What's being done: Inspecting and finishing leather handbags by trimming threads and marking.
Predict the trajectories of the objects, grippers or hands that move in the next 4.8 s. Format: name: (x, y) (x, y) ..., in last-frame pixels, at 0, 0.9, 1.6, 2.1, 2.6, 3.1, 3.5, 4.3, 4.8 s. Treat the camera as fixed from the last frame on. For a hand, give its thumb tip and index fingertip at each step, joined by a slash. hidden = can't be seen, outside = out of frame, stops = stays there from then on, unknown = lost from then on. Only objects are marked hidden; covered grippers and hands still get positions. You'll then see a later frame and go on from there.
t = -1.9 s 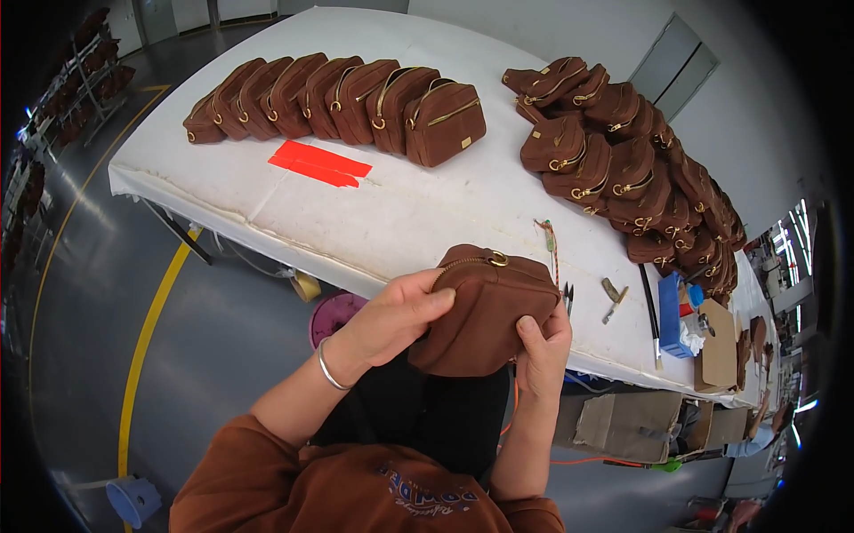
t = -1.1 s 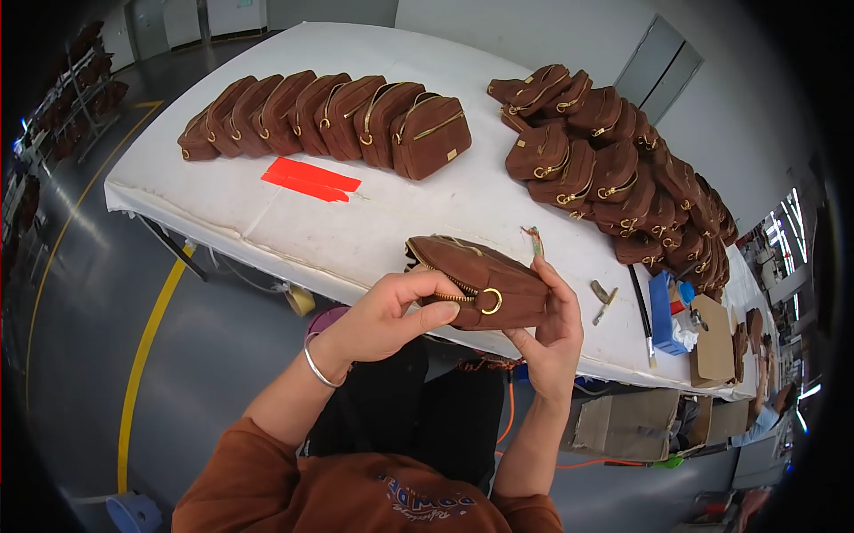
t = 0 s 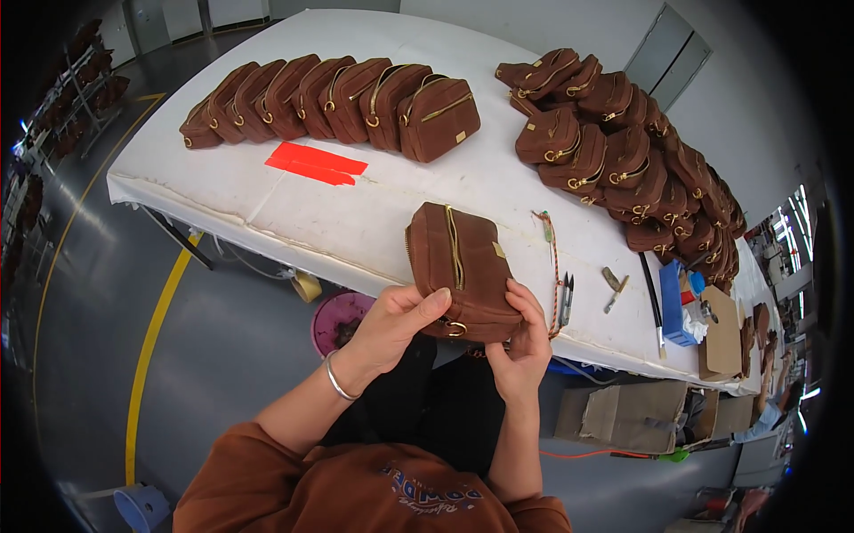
brown leather zip handbag: (462, 272) (464, 262) (475, 258) (478, 260) (480, 264) (477, 262) (467, 257) stops
black metal thread snips: (566, 298) (565, 291) (548, 317) (510, 335) (511, 320) (493, 349) (475, 351) (462, 350) (460, 343)
left hand: (440, 294)/(462, 300) (451, 287)/(463, 281) (469, 291)/(478, 283) (478, 301)/(486, 292) (465, 287)/(481, 306) (445, 285)/(468, 303) (429, 277)/(444, 286) (431, 317)/(430, 309) (432, 314)/(428, 307)
right hand: (489, 335)/(507, 292) (563, 298)/(577, 282) (532, 325)/(548, 292) (489, 333)/(507, 301) (486, 331)/(497, 306) (473, 332)/(483, 313) (451, 343)/(457, 320) (463, 349)/(446, 325) (469, 336)/(433, 347)

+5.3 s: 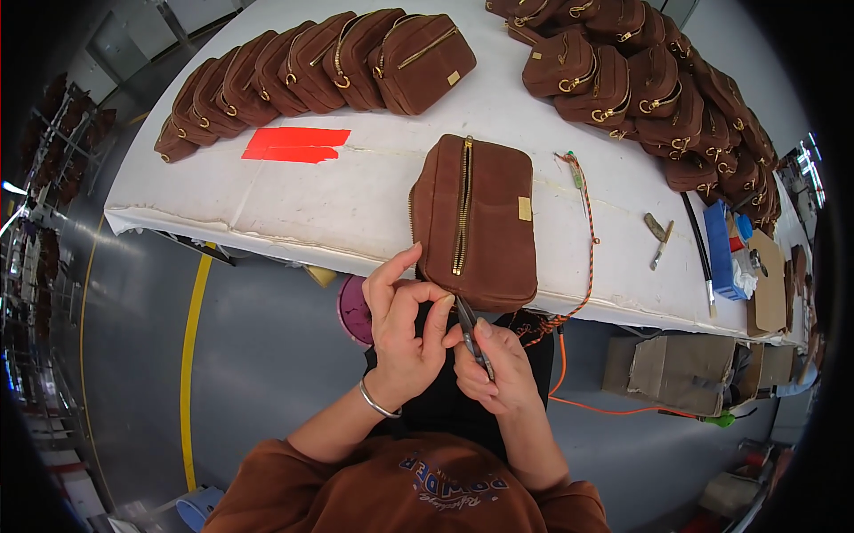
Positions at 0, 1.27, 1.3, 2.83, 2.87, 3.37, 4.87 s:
brown leather zip handbag: (474, 221) (472, 226) (472, 226) (473, 229) (480, 230) (483, 232) (515, 269)
black metal thread snips: (474, 336) (489, 351) (499, 348) (589, 248) stops
left hand: (445, 300)/(438, 295) (417, 303)/(411, 300) (404, 303)/(398, 300) (396, 226)/(423, 197) (393, 228)/(423, 199) (331, 172)/(387, 156) (483, 314)/(497, 306)
right hand: (483, 318)/(444, 342) (489, 329)/(459, 342) (502, 328)/(470, 338) (514, 249)/(523, 210) (518, 251)/(526, 210) (513, 315)/(583, 206) (565, 292)/(572, 247)

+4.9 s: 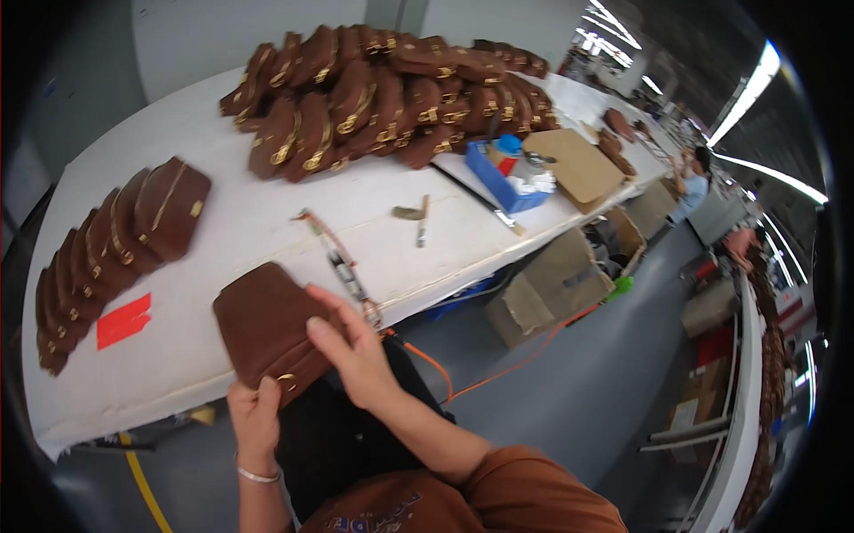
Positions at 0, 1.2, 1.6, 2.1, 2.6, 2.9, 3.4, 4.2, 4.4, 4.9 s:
brown leather zip handbag: (275, 330) (277, 326) (235, 356) (243, 361) (247, 364) (219, 332) (253, 330) (255, 319) (251, 323) (251, 330)
left hand: (277, 373)/(290, 362) (265, 403)/(254, 378) (207, 408)/(181, 384) (211, 398)/(199, 373) (201, 391)/(235, 370) (171, 371)/(181, 339) (235, 340)/(212, 312) (264, 352)/(249, 343) (256, 345)/(242, 343) (255, 345)/(249, 349)
right hand: (313, 324)/(311, 287) (321, 332)/(334, 282) (294, 376)/(283, 288) (301, 398)/(277, 308) (308, 406)/(285, 321) (309, 348)/(253, 281) (318, 349)/(279, 300) (288, 342)/(280, 320) (279, 339)/(275, 316) (278, 329)/(282, 319)

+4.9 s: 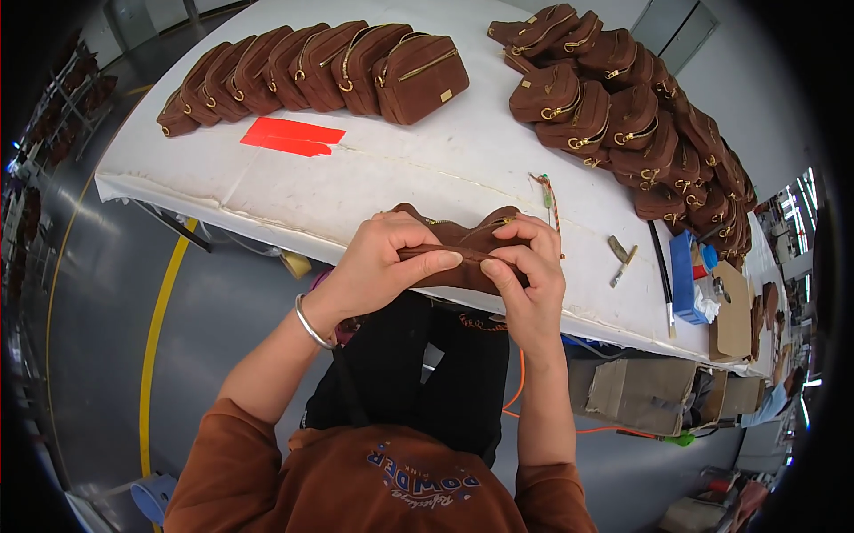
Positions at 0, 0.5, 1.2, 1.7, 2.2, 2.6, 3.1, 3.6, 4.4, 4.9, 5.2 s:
brown leather zip handbag: (456, 248) (468, 242) (447, 238) (451, 225) (460, 222) (462, 224) (454, 226) (457, 219) (458, 222) stops
black metal thread snips: (553, 256) (553, 256) (553, 256) (553, 256) (553, 256) (545, 244) (555, 239) (569, 251) (491, 276) (487, 291) (493, 289)
left hand: (452, 265)/(439, 263) (465, 274)/(466, 236) (268, 185)/(253, 160) (447, 274)/(450, 238) (446, 262)/(441, 244) (437, 258)/(433, 241) (445, 267)/(440, 247) (467, 263)/(461, 250) stops
right hand: (482, 267)/(492, 261) (486, 257)/(494, 254) (480, 256)/(489, 253) (467, 260)/(476, 256) (532, 258)/(546, 250) (536, 266)/(542, 256) (562, 252)/(563, 240) (560, 261)/(567, 237) (474, 280)/(479, 251) (468, 299)/(471, 275) (477, 289)/(484, 253)

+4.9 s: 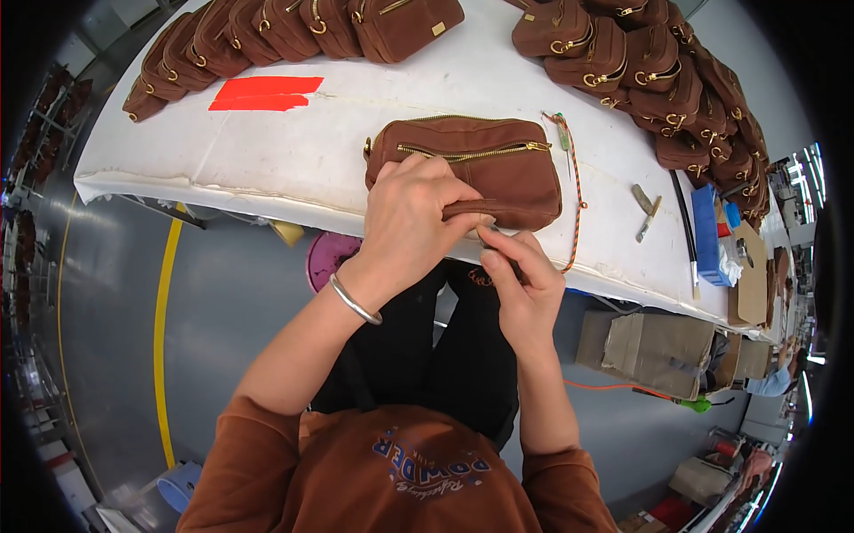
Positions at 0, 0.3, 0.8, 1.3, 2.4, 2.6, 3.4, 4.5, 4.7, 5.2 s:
black metal thread snips: (504, 251) (511, 250) (495, 218) (503, 250) (492, 257) (490, 255) (486, 246) (494, 259) (490, 259) (482, 258)
left hand: (475, 219)/(469, 201) (473, 218)/(470, 198) (468, 215)/(470, 197) (471, 222)/(476, 204) (452, 234)/(452, 215) (452, 235)/(452, 216) (452, 242)/(453, 218) (455, 235)/(449, 216) (460, 233)/(450, 214) (462, 228)/(455, 210)
right hand: (482, 259)/(484, 231) (492, 248)/(499, 204) (480, 234)/(478, 204) (487, 253)/(484, 224) (488, 254)/(487, 217) (487, 251)/(483, 216) (491, 257)/(475, 225) (498, 260)/(495, 217) (492, 256)/(485, 216) (482, 259)/(479, 221)

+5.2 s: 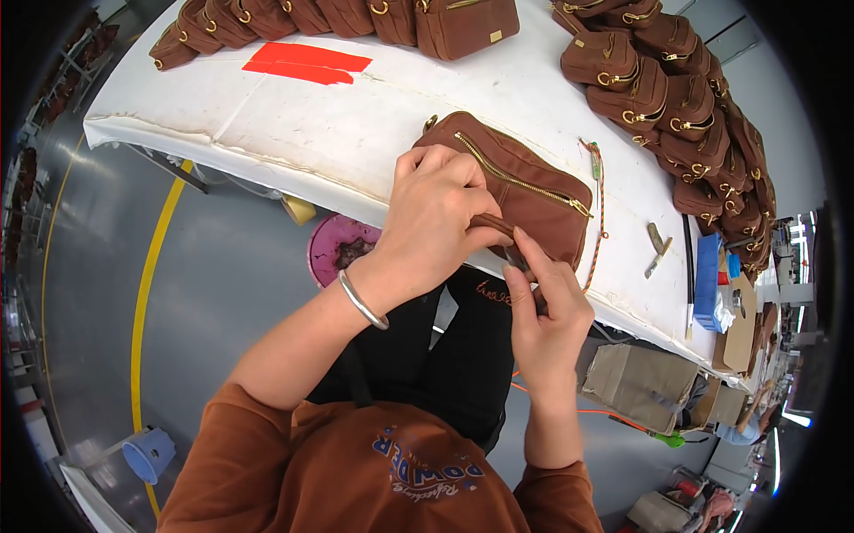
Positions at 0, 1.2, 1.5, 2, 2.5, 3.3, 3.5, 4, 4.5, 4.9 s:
black metal thread snips: (524, 273) (524, 252) (520, 271) (571, 288) (561, 260) (527, 268) (514, 265) (511, 264) (510, 262) (530, 265)
left hand: (493, 238)/(491, 218) (495, 238)/(496, 223) (492, 242)/(495, 228) (484, 246)/(490, 224) (457, 268)/(446, 241) (476, 240)/(476, 249) (479, 234)/(469, 251) (469, 239)/(465, 252) (477, 235)/(477, 245) (477, 235)/(482, 242)
right hand: (510, 271)/(515, 234) (512, 263)/(519, 235) (507, 269)/(514, 240) (562, 286)/(605, 238) (543, 253)/(564, 219) (512, 266)/(532, 229) (506, 268)/(522, 233) (498, 267)/(520, 229) (504, 265)/(520, 231) (512, 269)/(536, 229)

